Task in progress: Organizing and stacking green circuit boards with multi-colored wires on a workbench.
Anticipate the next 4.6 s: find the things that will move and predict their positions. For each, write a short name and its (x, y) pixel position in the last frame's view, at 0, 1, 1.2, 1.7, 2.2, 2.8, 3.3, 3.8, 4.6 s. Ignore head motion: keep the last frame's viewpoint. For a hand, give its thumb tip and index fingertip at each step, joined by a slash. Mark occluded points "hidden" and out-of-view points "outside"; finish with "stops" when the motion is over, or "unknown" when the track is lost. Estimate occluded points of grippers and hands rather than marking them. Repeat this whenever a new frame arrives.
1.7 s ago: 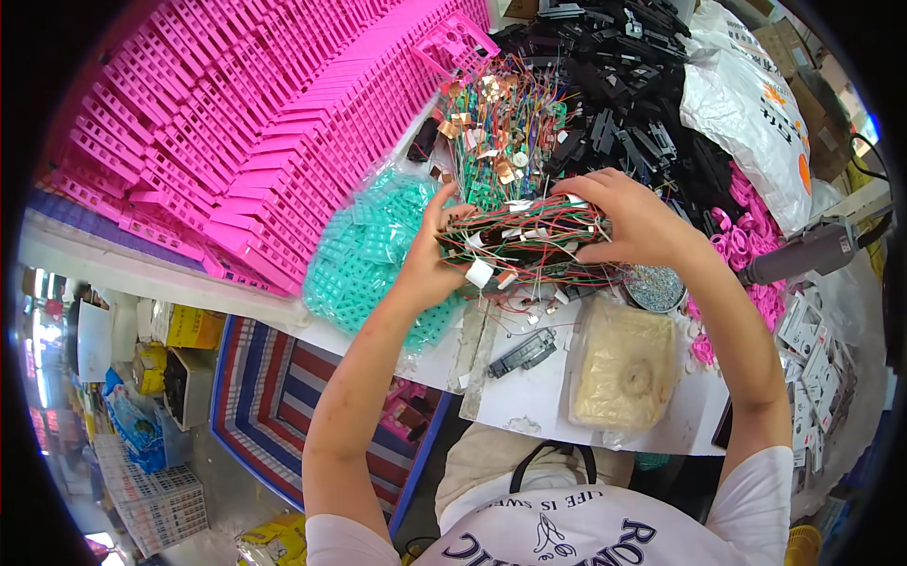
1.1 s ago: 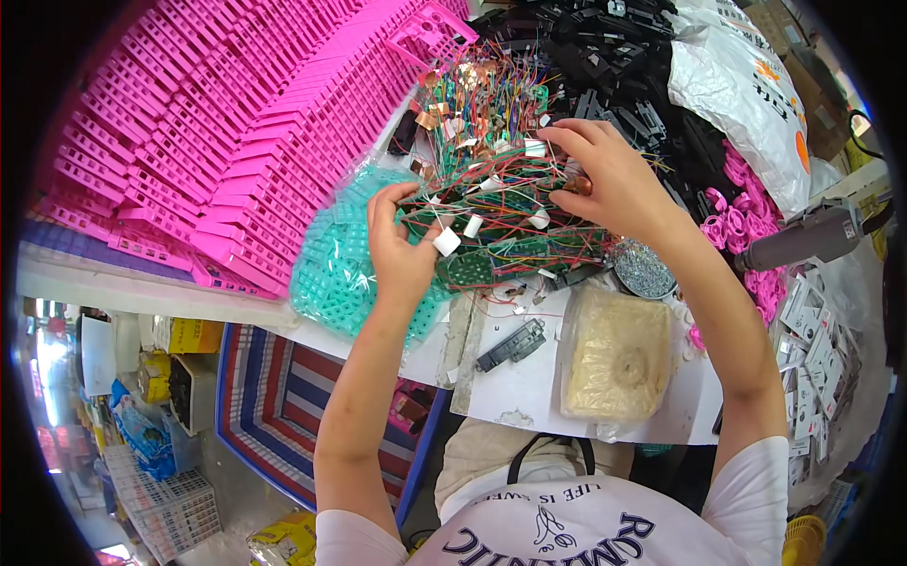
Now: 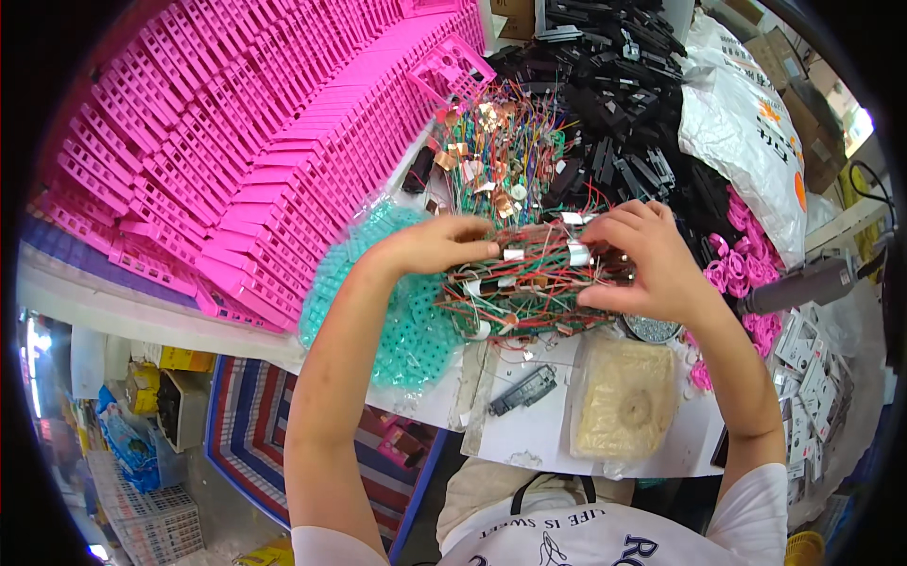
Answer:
stack of green circuit boards with colored wires: (533, 276) (543, 304) (540, 299) (543, 291) (543, 288) (540, 288) (547, 287) (547, 292) (541, 294)
left hand: (495, 253)/(496, 241) (483, 296)/(507, 262) (475, 300)/(501, 257) (493, 254)/(502, 237) (485, 234)/(481, 223) (490, 240)/(499, 230) (502, 249)/(509, 232) (508, 248)/(498, 240) (540, 249)/(527, 242)
right hand: (587, 280)/(597, 240) (615, 286)/(569, 250) (603, 270)/(564, 237) (593, 262)/(567, 239) (567, 237)/(564, 227) (575, 241)/(563, 229) (594, 248)/(577, 220) (588, 242)/(599, 227) (582, 245)/(600, 236)

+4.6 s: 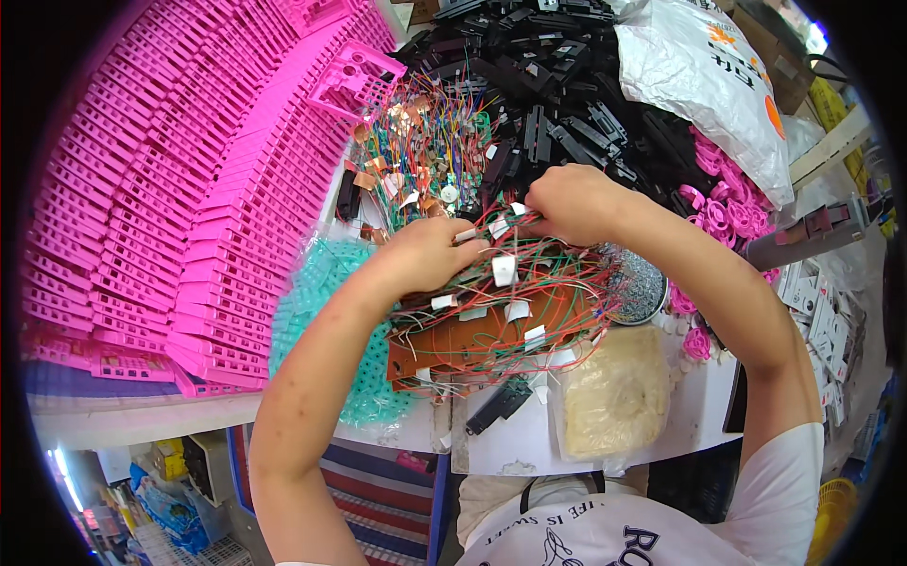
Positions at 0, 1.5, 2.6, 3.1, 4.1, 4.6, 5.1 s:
stack of green circuit boards with colored wires: (496, 300) (501, 304) (499, 288) (497, 274) (366, 254) (421, 258) (452, 255)
left hand: (483, 253)/(470, 246) (469, 337)/(467, 245) (455, 299)/(462, 232) (453, 296)/(453, 237) (327, 274)/(354, 241) (383, 272)/(408, 245) (391, 271)/(413, 247)
right hand: (530, 236)/(549, 220) (542, 251)/(527, 222) (569, 252)/(585, 172) (551, 312)/(588, 238) (355, 253)/(352, 156) (465, 218)/(439, 191) (505, 213)/(492, 188)

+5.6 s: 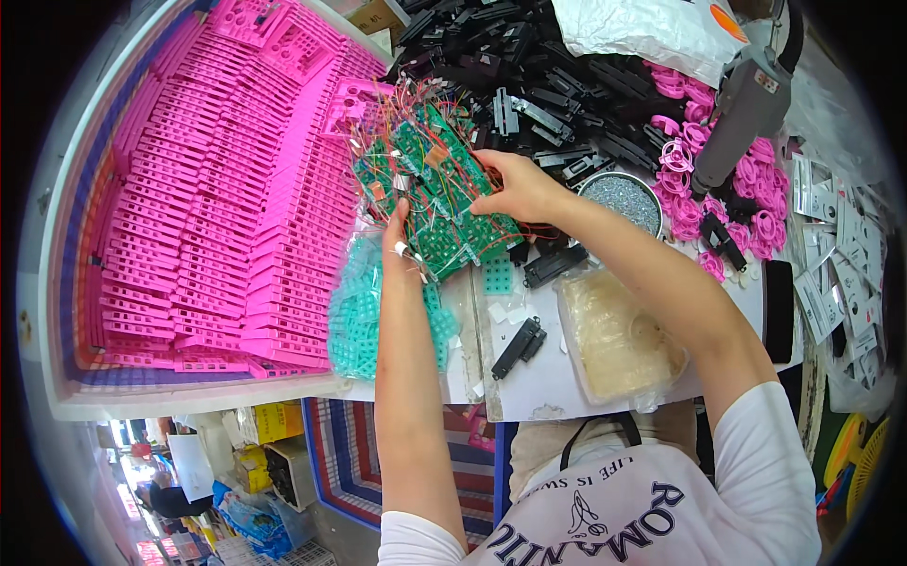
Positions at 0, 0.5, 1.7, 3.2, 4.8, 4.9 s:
stack of green circuit boards with colored wires: (437, 191) (438, 207) (458, 221) stops
left hand: (404, 200)/(415, 195) (414, 184)/(393, 122) (437, 195)/(435, 137) (466, 235)/(451, 198) (437, 216)/(419, 179) (439, 219)/(422, 179)
right hand: (477, 214)/(465, 167) (473, 228)/(465, 182) (507, 239)/(528, 214) (490, 246)/(510, 247) (501, 237)/(520, 229) (502, 237)/(521, 229)

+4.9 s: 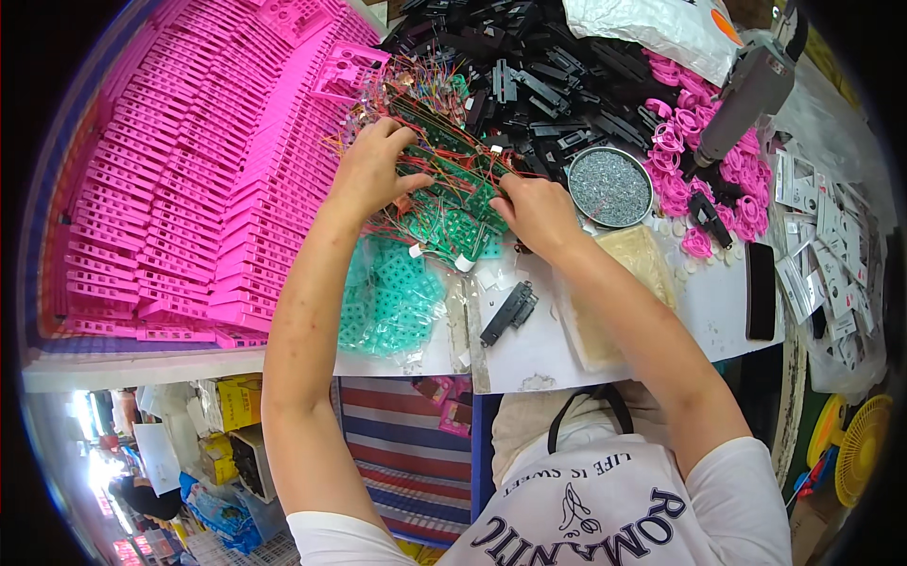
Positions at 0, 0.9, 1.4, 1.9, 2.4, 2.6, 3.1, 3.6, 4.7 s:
stack of green circuit boards with colored wires: (442, 184) (428, 192) (428, 195) (445, 188) (440, 187) (436, 187) (436, 188) (436, 190) (430, 203)
left hand: (428, 180)/(413, 139) (408, 175)/(401, 143) (420, 170)/(402, 157) (401, 127)/(410, 114) (393, 145)/(405, 124) (396, 146)/(403, 128) (398, 146)/(396, 127) (404, 143)/(395, 128) (407, 144)/(392, 139)
right hand: (492, 203)/(511, 196) (462, 186)/(481, 166) (439, 178)/(454, 171) (498, 181)/(496, 166) (496, 187)/(496, 172) (502, 183)/(497, 178) (496, 184)/(497, 180) (487, 172)/(503, 171) (440, 148)/(442, 151)

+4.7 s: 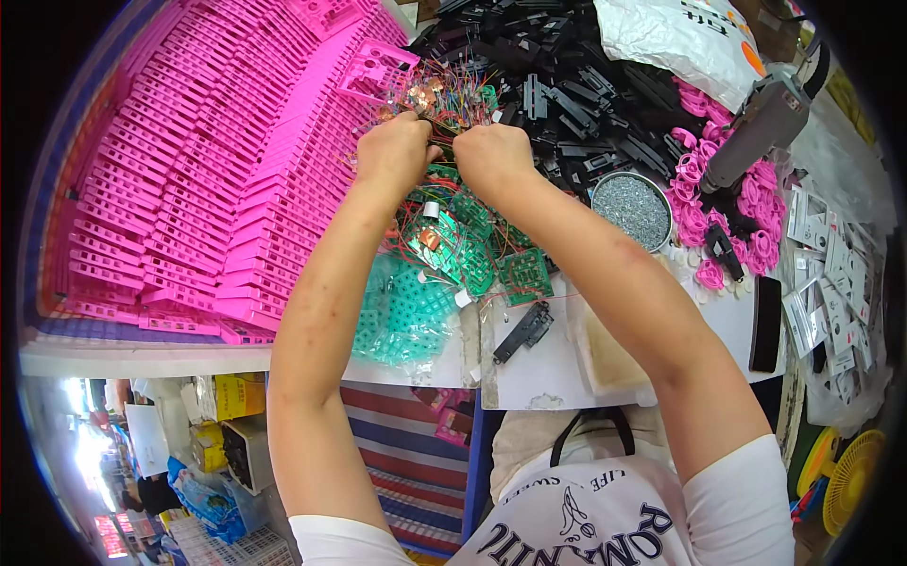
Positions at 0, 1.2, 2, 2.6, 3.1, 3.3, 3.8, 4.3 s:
stack of green circuit boards with colored wires: (453, 212) (460, 196) (459, 201) (466, 209) (463, 208) (464, 212) (446, 202) (454, 184)
left hand: (435, 150)/(420, 143) (441, 132)/(443, 103) (437, 127)/(437, 110) (441, 128)/(434, 116) (437, 127)/(429, 115) (446, 124)/(437, 116) (392, 195)/(373, 213) (425, 226)/(429, 233)
right hand: (469, 158)/(469, 160) (517, 192)/(522, 172) (518, 167)/(532, 158) (518, 163)/(520, 162) (470, 147)/(487, 136) (463, 138)/(481, 136) (495, 222)/(487, 202) (504, 285)/(476, 244)

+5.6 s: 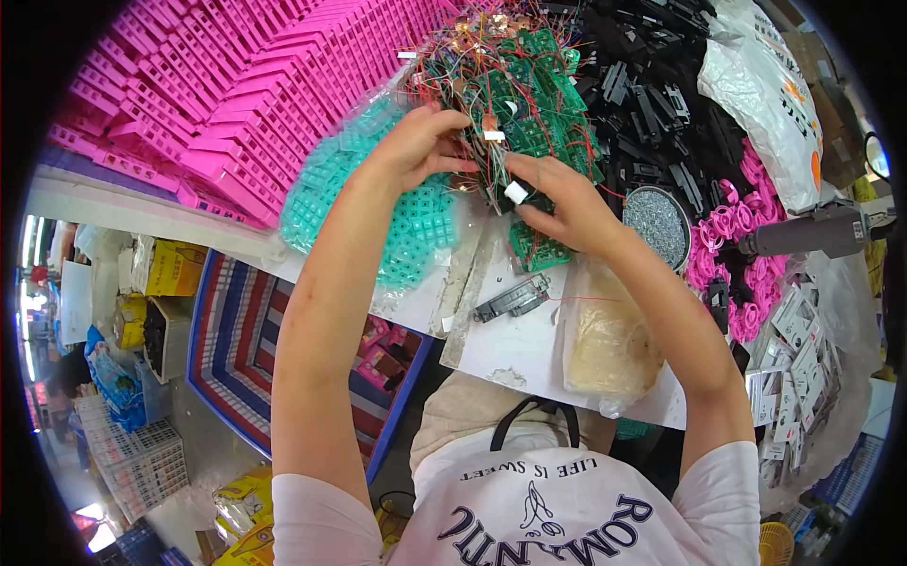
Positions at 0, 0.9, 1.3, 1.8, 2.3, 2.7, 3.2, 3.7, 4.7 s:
stack of green circuit boards with colored wires: (522, 125) (515, 119) (518, 108) (507, 108) (501, 107) (478, 104) (482, 110) (484, 106) (512, 122)
left hand: (474, 116)/(483, 113) (482, 109)/(490, 119) (500, 125)/(488, 106) (498, 128)/(476, 104) (497, 112)/(469, 112) (569, 138)/(480, 97) (513, 161)/(451, 136) (524, 159)/(478, 126) (524, 162)/(492, 149)
right hand: (526, 208)/(508, 161) (513, 218)/(502, 156) (519, 215)/(483, 168) (493, 74)/(460, 54) (494, 80)/(470, 51) (519, 67)/(475, 46) (506, 75)/(450, 56) (512, 80)/(459, 58) (533, 101)/(503, 109)

